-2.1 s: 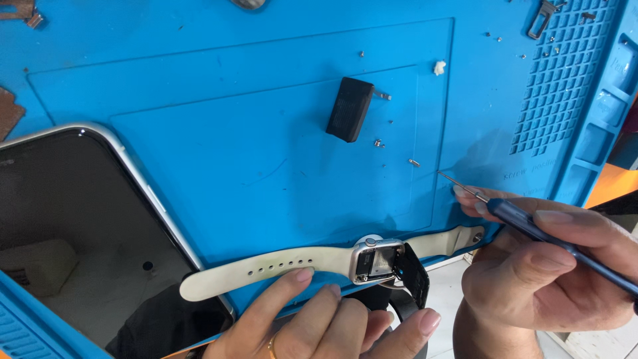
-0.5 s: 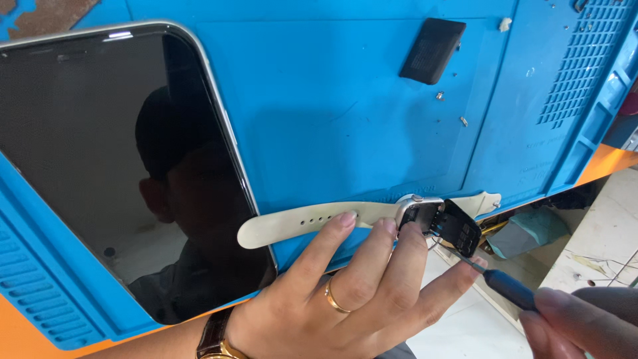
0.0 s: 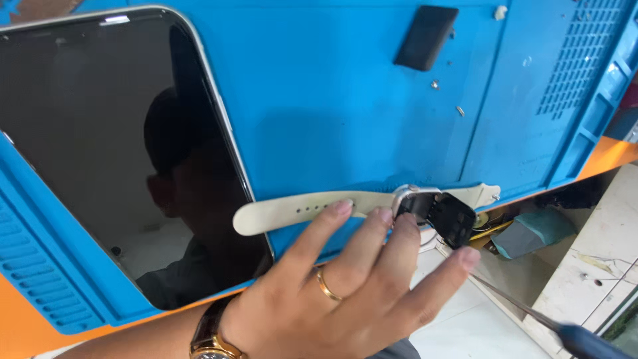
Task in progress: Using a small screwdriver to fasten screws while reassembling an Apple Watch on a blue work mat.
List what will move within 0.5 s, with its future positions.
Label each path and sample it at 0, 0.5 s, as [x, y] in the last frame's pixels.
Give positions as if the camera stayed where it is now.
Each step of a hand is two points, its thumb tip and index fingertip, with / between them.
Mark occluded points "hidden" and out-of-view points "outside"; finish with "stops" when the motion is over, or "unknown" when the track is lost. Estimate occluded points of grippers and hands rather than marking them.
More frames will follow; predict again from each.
Apple Watch with cream strap: [417, 206] [455, 218]
left hand: [452, 301]/[466, 261] [448, 264]/[477, 231]

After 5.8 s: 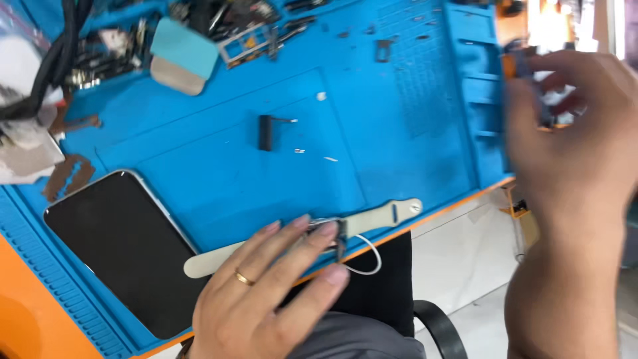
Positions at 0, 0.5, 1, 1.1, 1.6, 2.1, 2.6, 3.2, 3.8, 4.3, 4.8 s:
blue precision screwdriver: [533, 95] [472, 114] stops
Apple Watch with cream strap: [327, 237] [327, 243] [314, 232] [315, 231] [325, 228] [315, 225] stops
metal tweezers: hidden hidden [470, 102] [457, 117] [385, 123] [392, 168] [376, 206] [381, 188] [386, 179] [379, 174] [380, 181]
left hand: [339, 288]/[341, 270] [339, 287]/[338, 277] [348, 290]/[336, 284] [341, 277]/[345, 277] [344, 286]/[329, 245] [334, 274]/[317, 239] [341, 280]/[316, 238] [343, 284]/[316, 238] [344, 280]/[318, 235] [358, 272]/[338, 263] [354, 268]/[338, 265]
right hand: [527, 87]/[528, 69] [589, 74]/[563, 41] [471, 192]/[495, 213] [449, 129]/[439, 101] [380, 124]/[383, 111] [376, 177]/[371, 152] [377, 236]/[345, 198] [361, 203]/[358, 175] [368, 189]/[372, 167] [369, 183]/[374, 164] [366, 186]/[367, 174]

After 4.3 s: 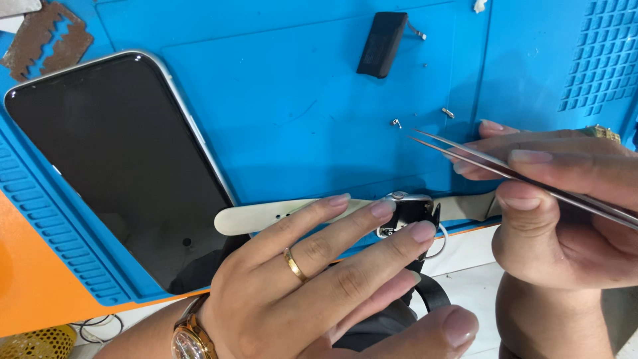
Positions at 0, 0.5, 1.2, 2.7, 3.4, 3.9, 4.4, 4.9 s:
Apple Watch with cream strap: [408, 215] [408, 218] [409, 215] [407, 217] [405, 219] [403, 221] [389, 227] [394, 224]
metal tweezers: [533, 181] [531, 191] [538, 158] [525, 165] [529, 156] [530, 179] [457, 232] [544, 168]
small metal bracket: [396, 123] [396, 123] [396, 123] [396, 123] [396, 123] [391, 129] [374, 134] [374, 134]
left hand: [453, 300]/[471, 310] [440, 287]/[471, 313] [449, 301]/[468, 299] [452, 321]/[426, 240] [436, 298]/[474, 312] [432, 298]/[470, 315] [415, 326]/[425, 317] [423, 326]/[428, 312]
right hand: [513, 190]/[523, 162] [505, 191]/[505, 172] [514, 160]/[521, 139] [498, 172]/[503, 145] [505, 163]/[513, 139] [519, 190]/[514, 157] [452, 326]/[437, 247] [538, 184]/[545, 152]

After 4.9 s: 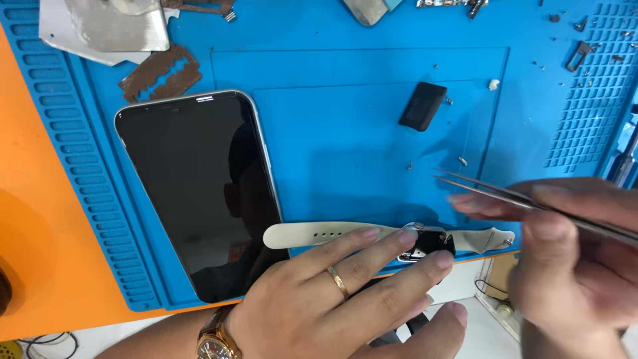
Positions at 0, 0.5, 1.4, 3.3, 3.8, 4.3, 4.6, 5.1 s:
blue precision screwdriver: [624, 160] [624, 160] [624, 160] [624, 160] [624, 160] [629, 167] outside outside
Apple Watch with cream strap: [423, 244] [428, 244] [427, 247] [427, 245] [469, 254] [476, 262] [451, 255] [436, 245]
metal tweezers: [543, 207] [536, 208] [603, 357] hidden hidden hidden hidden hidden
left hand: [445, 333]/[455, 318] [424, 309]/[433, 312] [438, 309]/[411, 336] [447, 317]/[454, 297] [476, 336]/[507, 320] [463, 332]/outside [464, 352]/[498, 346] [443, 326]/[450, 265]
right hand: [541, 219]/[543, 196] [513, 199]/[500, 185] [551, 301]/[573, 329] unknown

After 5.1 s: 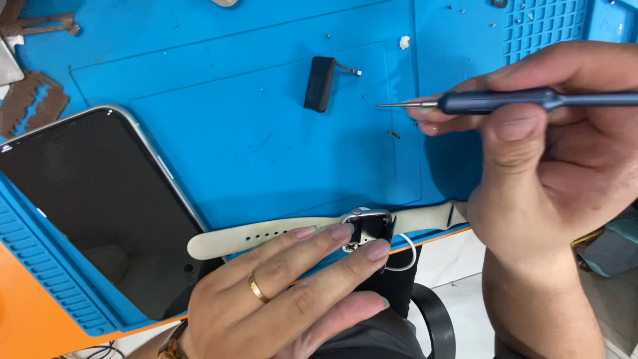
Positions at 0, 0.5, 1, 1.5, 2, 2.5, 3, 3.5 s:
blue precision screwdriver: [528, 100] [511, 93] [510, 100] [499, 212] outside outside [623, 139] [567, 125]
Apple Watch with cream strap: [368, 229] [369, 228] [372, 229] [382, 250] [358, 232] [335, 221] [403, 255] [383, 224]
left hand: [387, 311]/[374, 249] [388, 312]/[375, 248] [390, 308]/[376, 249] [400, 325]/[391, 315] [368, 281]/[369, 222] [355, 247]/[361, 207] [410, 313]/outside [400, 314]/[391, 244]
right hand: [509, 113]/[504, 75] [479, 100]/[483, 74] [478, 106]/[492, 80] [437, 199]/[455, 169] [593, 137]/[551, 129] [615, 180]/[558, 140] [549, 143]/[538, 113] [516, 136]/[522, 108]

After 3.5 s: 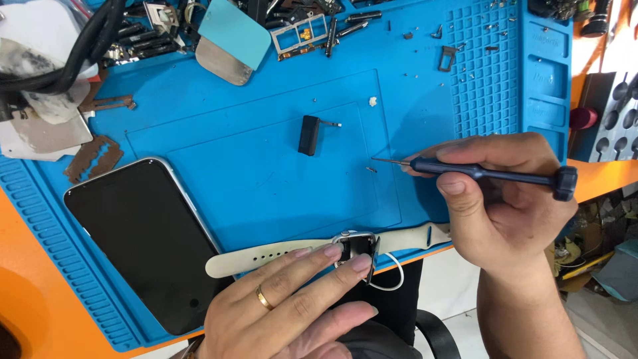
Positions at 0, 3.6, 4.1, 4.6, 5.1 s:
blue precision screwdriver: [474, 172] hidden hidden [413, 287] [400, 287]
Apple Watch with cream strap: [356, 249] [324, 252] [326, 255] [307, 261] [326, 261]
left hand: [373, 326]/[361, 266] [331, 315]/[331, 261] [333, 318]/[332, 264] outside/[332, 261] [337, 342]/[336, 258]

